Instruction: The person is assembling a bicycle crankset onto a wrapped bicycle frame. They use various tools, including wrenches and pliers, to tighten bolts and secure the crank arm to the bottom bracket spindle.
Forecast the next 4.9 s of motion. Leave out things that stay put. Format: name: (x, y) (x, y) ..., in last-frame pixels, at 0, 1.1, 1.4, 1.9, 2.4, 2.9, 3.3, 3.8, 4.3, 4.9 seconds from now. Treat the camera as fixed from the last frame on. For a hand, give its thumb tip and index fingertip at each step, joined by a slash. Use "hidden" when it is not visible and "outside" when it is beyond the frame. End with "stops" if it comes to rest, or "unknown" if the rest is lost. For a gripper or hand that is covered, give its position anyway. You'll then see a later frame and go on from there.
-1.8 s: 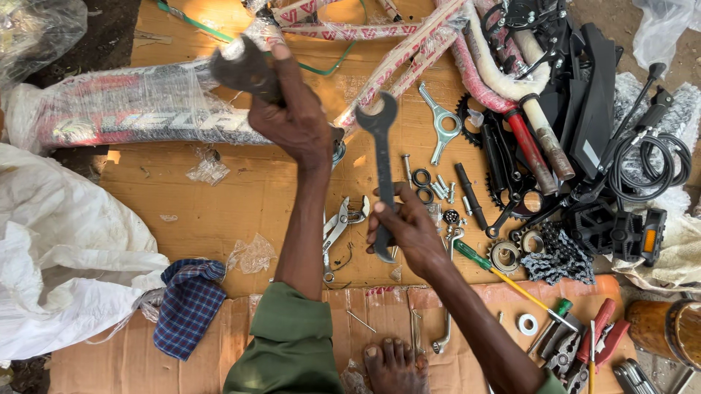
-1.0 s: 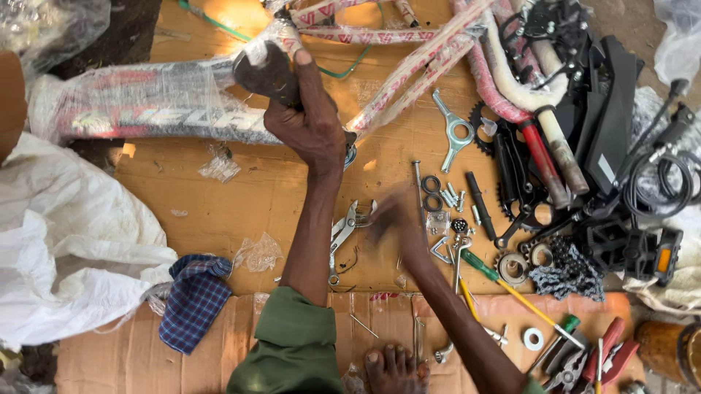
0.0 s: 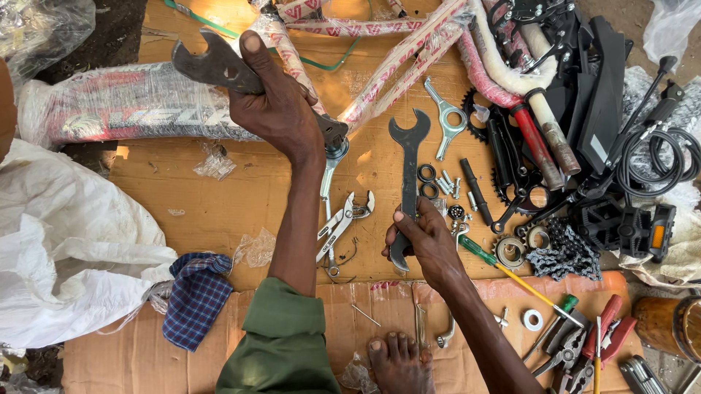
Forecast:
black double open-ended wrench: (409, 188) (402, 194) (400, 194) (403, 180) (613, 169) (372, 183) (398, 223) (417, 254) stops
long flat grey spanner: (252, 82) (273, 97) (271, 80) (285, 80) (280, 72) (293, 99) (314, 192) (369, 237) stops
left hand: (257, 44)/(286, 64) (235, 75)/(238, 73) (267, 60)/(254, 58) (294, 63)/(286, 60) (290, 63)/(279, 55) (309, 98)/(298, 82) (322, 165)/(301, 154) (335, 185)/(299, 183) (328, 172)/(323, 179) (360, 150)/(356, 145)
right hand: (397, 213)/(393, 207) (389, 219)/(388, 217) (388, 221)/(387, 217) (393, 213)/(391, 204) (593, 164)/(568, 163) (367, 224)/(369, 222) (408, 257)/(409, 253) (465, 230)/(466, 227) (523, 190)/(519, 183) (525, 181)/(531, 173)

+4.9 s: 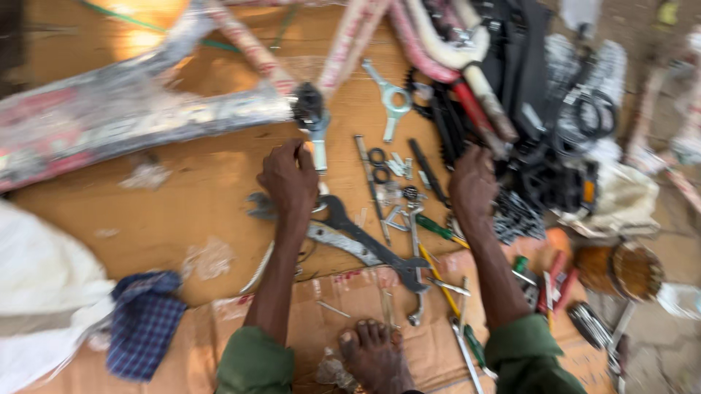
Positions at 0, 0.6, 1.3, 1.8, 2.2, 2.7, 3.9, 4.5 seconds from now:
black crank arm: hidden (444, 141) (444, 141) (461, 136) (461, 115) (373, 110) (328, 131) (328, 131)
plastic-wrapped bicycle frame: (186, 115) (142, 117) (212, 116) (190, 118) (174, 120) (178, 120) (190, 120) (186, 120)
left hand: (305, 146)/(300, 141) (252, 115)/(241, 89) (285, 121)/(272, 101) (289, 126)/(275, 105) (271, 117)/(260, 106) (277, 124)/(262, 108) (280, 127)/(265, 105) (276, 126)/(250, 102)
right hand: (469, 161)/(474, 153) (457, 180)/(461, 180) (477, 156)/(478, 157) (462, 144)/(465, 148) (474, 122)/(462, 118) (376, 130)/(379, 111) (365, 149)/(368, 138) (448, 182)/(443, 174)

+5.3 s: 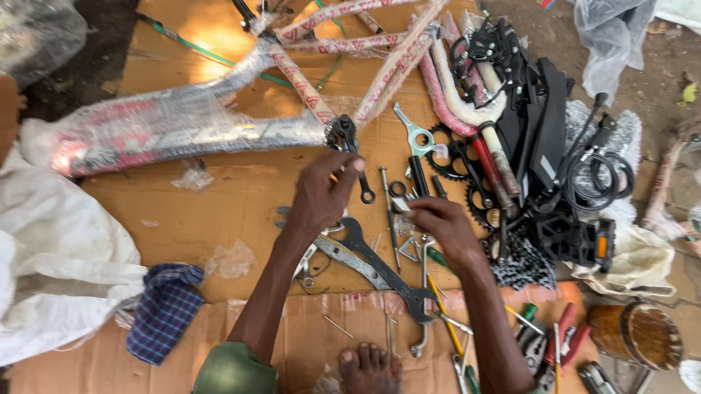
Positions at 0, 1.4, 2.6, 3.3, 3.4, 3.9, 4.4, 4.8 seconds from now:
small silver cotter pin: (401, 205) (368, 191) (369, 190) (347, 182) (357, 186) (384, 149) (369, 127) (361, 127)
left hand: (357, 168)/(354, 162) (366, 190)/(366, 192) (366, 191)/(364, 191) (336, 175)/(348, 197) (343, 177)/(356, 199) (331, 117)/(332, 144) (340, 111)/(342, 138) (342, 112)/(345, 135)
right hand: (415, 217)/(409, 208) (385, 197)/(382, 180) (383, 188)/(371, 189) (376, 220)/(374, 213) (383, 204)/(379, 192) (383, 154)/(382, 149) (374, 133)/(371, 126) (370, 127)/(367, 124)

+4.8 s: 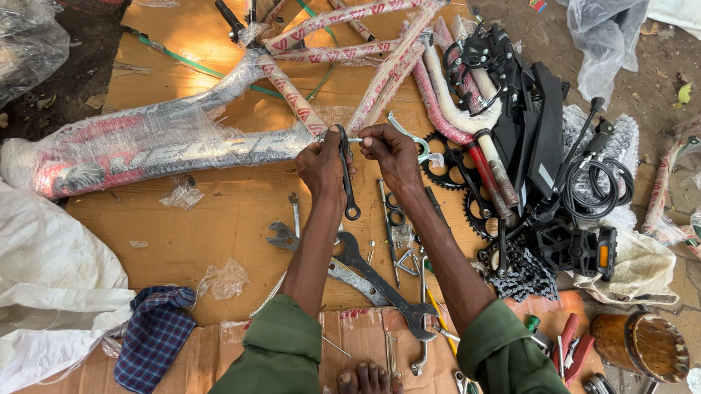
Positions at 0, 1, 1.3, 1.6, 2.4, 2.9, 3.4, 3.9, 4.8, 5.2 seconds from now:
black double open-ended wrench: (383, 285) (383, 285) (383, 285) (383, 285) (383, 285) (383, 285) (383, 285) (392, 254) (373, 201) (377, 203)
left hand: (335, 126)/(338, 150) (333, 130)/(337, 151) (334, 126)/(333, 144) (334, 126)/(332, 143) (325, 125)/(331, 136) (336, 130)/(334, 138) (330, 127)/(328, 142) (330, 123)/(331, 138) stops
right hand: (364, 140)/(361, 138) (347, 138)/(351, 134) (355, 144)/(350, 135) (354, 145)/(349, 138) (326, 169)/(343, 143) (331, 166)/(355, 136) (374, 243)/(376, 241) (390, 253)/(394, 252) (376, 188)/(364, 191) (376, 198)/(385, 173)

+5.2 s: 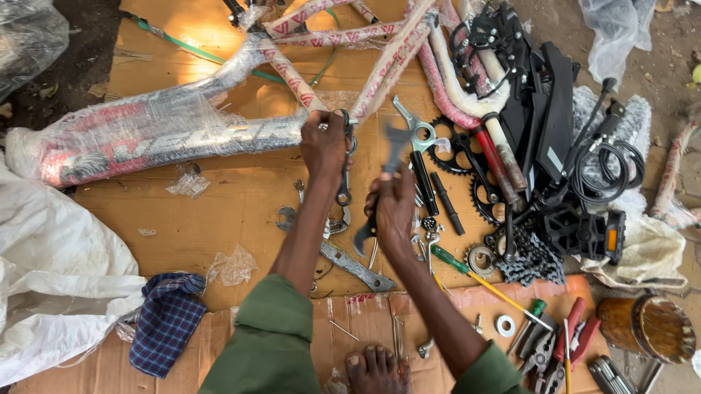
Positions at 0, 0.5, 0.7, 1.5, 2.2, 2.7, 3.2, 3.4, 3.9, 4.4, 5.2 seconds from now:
black double open-ended wrench: (384, 188) (382, 181) (372, 182) (334, 252) (347, 249) (347, 249) (361, 232) (387, 233) (378, 182) (374, 183) (387, 261)
black crank arm: (345, 159) (346, 162) (347, 163) (344, 160) (343, 161) (343, 155) (341, 157) (340, 157) (342, 162) (344, 162) (359, 168)
left hand: (339, 109)/(342, 124) (339, 110)/(344, 123) (338, 111)/(342, 124) (334, 111)/(339, 124) (346, 122)/(337, 125) (345, 131)/(333, 124) (348, 134)/(336, 125) (347, 133)/(337, 126) (349, 136)/(336, 131) (351, 139)/(337, 130) (374, 172)/(367, 155)
right hand: (383, 183)/(392, 157) (378, 174)/(382, 157) (369, 179)/(372, 162) (333, 227)/(337, 230) (350, 115)/(351, 125) (358, 152)/(362, 154) (362, 243)/(368, 242) (385, 239)/(388, 238) (378, 162)/(374, 170) (387, 163)/(384, 173) (390, 277)/(395, 256)

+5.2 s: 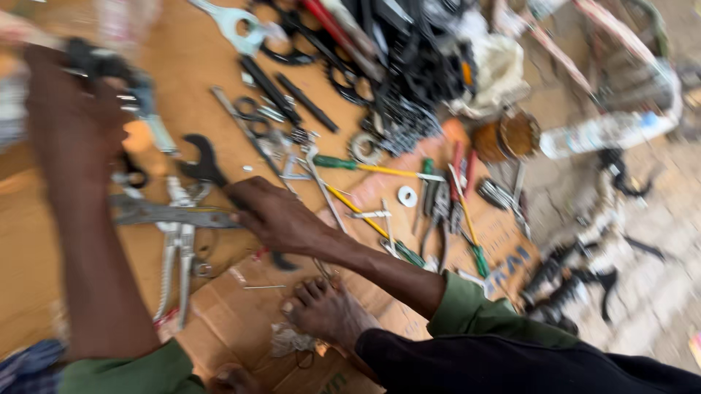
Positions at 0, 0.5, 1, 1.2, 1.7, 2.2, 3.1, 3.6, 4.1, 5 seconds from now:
black double open-ended wrench: (235, 199) (225, 215) stops
black crank arm: (109, 109) (106, 105) (104, 101) (60, 47) (38, 74) outside outside outside (15, 65) outside
dark brown-handled pliers: (436, 219) (436, 219) (445, 232) (449, 211) (442, 229) (230, 177) (198, 202) (169, 254) stops
red-handled pliers: (460, 181) (460, 181) (460, 181) (460, 181) (460, 181) (460, 181) (460, 181) (460, 181) (460, 181) (333, 173)
right hand: (238, 220)/(232, 194) (286, 285)/(272, 277) (404, 247)/(430, 228) (428, 224)/(463, 203) (319, 291)/(309, 278) (248, 180)/(237, 173) (186, 221)/(185, 223) (255, 200)/(251, 194) (469, 181)/(467, 174) (356, 168)/(357, 155)

